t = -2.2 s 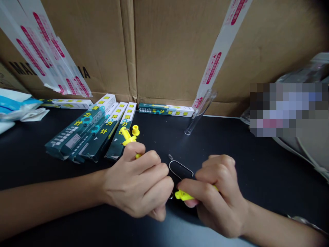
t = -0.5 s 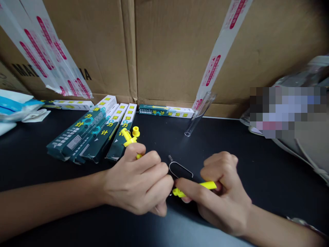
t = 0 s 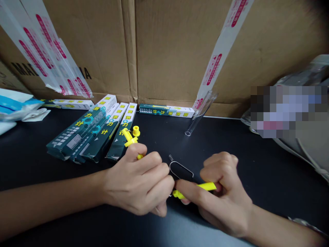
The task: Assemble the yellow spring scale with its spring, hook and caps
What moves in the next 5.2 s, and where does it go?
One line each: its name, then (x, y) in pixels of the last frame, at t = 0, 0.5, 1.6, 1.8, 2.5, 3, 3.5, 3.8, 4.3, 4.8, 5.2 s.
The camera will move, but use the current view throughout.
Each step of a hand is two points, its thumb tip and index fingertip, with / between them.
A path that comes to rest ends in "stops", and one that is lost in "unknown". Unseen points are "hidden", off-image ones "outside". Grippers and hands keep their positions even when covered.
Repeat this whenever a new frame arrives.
yellow rod with spring and hook: (139, 156) (139, 158) (139, 160) (139, 160) (139, 158) (139, 158) (139, 159) (139, 160) (142, 159) (139, 156) (137, 150)
flat yellow plastic stem: (198, 189) (198, 187) (202, 192) (202, 189) (201, 190) (201, 190) (201, 190) (201, 189) (197, 196) (187, 195) (193, 173)
left hand: (168, 184)/(157, 187) (174, 197)/(158, 188) (175, 205)/(159, 191) (174, 203)/(160, 190) (172, 193)/(158, 188) (175, 194)/(159, 189) (171, 193)/(159, 188) (171, 200)/(160, 189) (171, 186)/(160, 185) (169, 183)/(159, 187) (172, 180)/(165, 179)
right hand: (183, 173)/(195, 195) (181, 174)/(185, 191) (182, 179)/(177, 191) (182, 175)/(178, 189) (181, 175)/(180, 190) (182, 180)/(175, 189) (183, 178)/(174, 187) (182, 179)/(175, 188) (182, 188)/(174, 193) (191, 180)/(182, 191) (193, 175)/(182, 179)

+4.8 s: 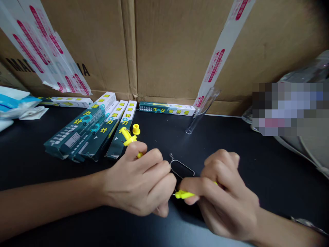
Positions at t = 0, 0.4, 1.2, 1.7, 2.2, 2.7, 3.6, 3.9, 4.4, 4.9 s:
yellow rod with spring and hook: (139, 155) (137, 149) (159, 177) (160, 170) (161, 167) (160, 167) (163, 181) (164, 185) (158, 181) (158, 176)
flat yellow plastic stem: (189, 194) (195, 172) (201, 174) (204, 171) (208, 169) (208, 163) (203, 167) (203, 168) (207, 164) (214, 165)
left hand: (170, 182)/(159, 186) (173, 179)/(166, 178) (184, 181)/(178, 167) (185, 173)/(178, 170) (185, 169)/(177, 166) (184, 166)/(176, 166) (180, 165)/(178, 202) (184, 169)/(175, 202) (187, 181)/(181, 177) (194, 180)/(185, 174)
right hand: (193, 179)/(183, 190) (195, 175)/(184, 178) (197, 177)/(183, 171) (187, 173)/(183, 173) (185, 172)/(182, 165) (181, 164)/(180, 166) (182, 173)/(182, 187) (184, 175)/(191, 190) (190, 176)/(201, 192) (192, 170)/(195, 187)

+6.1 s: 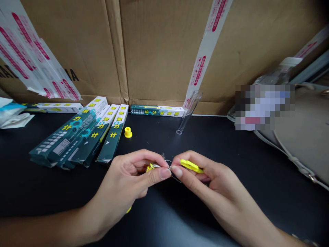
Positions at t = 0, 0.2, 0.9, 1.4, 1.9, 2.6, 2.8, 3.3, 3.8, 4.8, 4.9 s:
yellow rod with spring and hook: (149, 169) (149, 172) (144, 175) (144, 180) (144, 181) (143, 182) (144, 181) (143, 180) (143, 179) (163, 177) (165, 178)
flat yellow plastic stem: (192, 166) (192, 167) (197, 166) (199, 166) (197, 164) (196, 167) (197, 168) stops
left hand: (173, 170)/(168, 173) (172, 173)/(168, 178) (170, 176)/(168, 179) (172, 182)/(170, 182) (174, 186)/(167, 180) (169, 183)/(165, 177) (168, 182)/(172, 179) (170, 179)/(166, 175) (168, 178)/(166, 173) (165, 164)/(165, 199) (167, 166)/(166, 205)
right hand: (172, 168)/(172, 180) (171, 168)/(171, 178) (171, 173)/(172, 179) (170, 177)/(169, 176) (169, 176)/(169, 176) (169, 177)/(166, 179) (169, 175)/(165, 180) (168, 175)/(167, 179) (171, 176)/(168, 176) (175, 169)/(171, 175) (176, 169)/(172, 180)

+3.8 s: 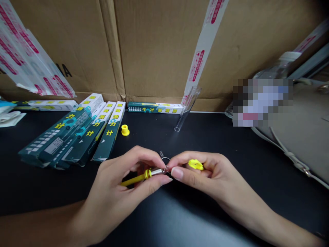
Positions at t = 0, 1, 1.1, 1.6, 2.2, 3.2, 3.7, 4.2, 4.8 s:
yellow rod with spring and hook: (139, 178) (160, 175) (162, 176) (150, 181) (130, 176) (115, 166) (149, 179) (149, 199) (138, 220)
flat yellow plastic stem: (196, 165) (198, 167) (196, 166) (196, 168) (180, 172) (183, 174) (186, 174) (188, 173) (193, 171)
left hand: (166, 176)/(164, 171) (162, 162)/(163, 197) (165, 164)/(163, 203) (171, 175)/(165, 198) (156, 169)/(156, 182) (158, 171)/(150, 188) (169, 172)/(158, 192) (174, 178)/(171, 213) (175, 178)/(175, 225)
right hand: (168, 174)/(165, 174) (172, 167)/(168, 173) (173, 167)/(170, 178) (171, 176)/(172, 188) (173, 169)/(167, 176) (167, 174)/(161, 184) (174, 173)/(168, 181) (170, 179)/(167, 189) (170, 179)/(167, 188)

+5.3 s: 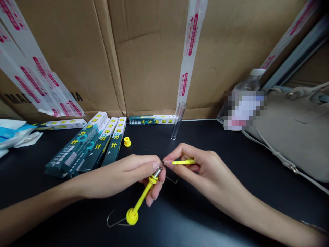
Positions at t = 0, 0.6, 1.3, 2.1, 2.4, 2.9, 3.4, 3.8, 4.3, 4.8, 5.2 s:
yellow rod with spring and hook: (144, 193) (144, 188) (140, 189) (146, 174) (147, 175) (146, 176) (145, 177) (144, 178) (145, 177) (145, 178) (148, 176)
flat yellow plastic stem: (184, 162) (180, 153) (175, 160) (175, 162) (174, 163) (173, 166) (164, 167) (163, 168) (163, 170) stops
left hand: (164, 161)/(162, 188) (165, 161)/(160, 183) (165, 162)/(166, 176) (161, 165)/(163, 178) (159, 166)/(163, 180) (157, 166)/(159, 182) (156, 169)/(155, 184) (155, 170)/(156, 165) (152, 170)/(149, 171) stops
right hand: (168, 163)/(165, 168) (169, 164)/(163, 157) (176, 162)/(168, 164) (174, 167)/(168, 170) (173, 167)/(167, 171) (171, 171)/(168, 180) (177, 171)/(167, 183) (176, 175)/(166, 180) (168, 169)/(166, 178) (172, 172)/(165, 180) (169, 173)/(163, 181)

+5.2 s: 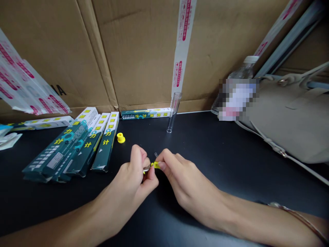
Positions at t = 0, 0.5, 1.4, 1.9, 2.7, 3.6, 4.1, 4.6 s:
yellow rod with spring and hook: (143, 172) (140, 175) (137, 175) (138, 173) (140, 173) (132, 189) (128, 189) (128, 193)
flat yellow plastic stem: (157, 165) (161, 164) (159, 161) (157, 161) (172, 158) (175, 154) (170, 157) (171, 160)
left hand: (149, 168)/(146, 169) (147, 167)/(145, 168) (148, 163)/(140, 164) (155, 163)/(143, 164) (159, 166)/(149, 167) (160, 164)/(153, 161) (158, 162)/(151, 163) (158, 165)/(152, 166)
right hand: (165, 167)/(160, 176) (166, 163)/(165, 174) (165, 161)/(161, 170) (159, 160)/(147, 164) (158, 162)/(156, 164) (157, 158)/(158, 165) (155, 161)/(154, 164) (157, 163)/(153, 167)

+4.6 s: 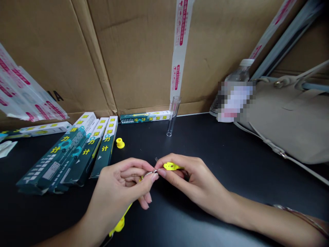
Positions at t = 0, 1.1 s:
yellow rod with spring and hook: (130, 204) (136, 187)
flat yellow plastic stem: (172, 166) (167, 173)
left hand: (160, 173)/(153, 173) (156, 177)/(148, 178)
right hand: (159, 170)/(154, 174) (164, 176)/(161, 177)

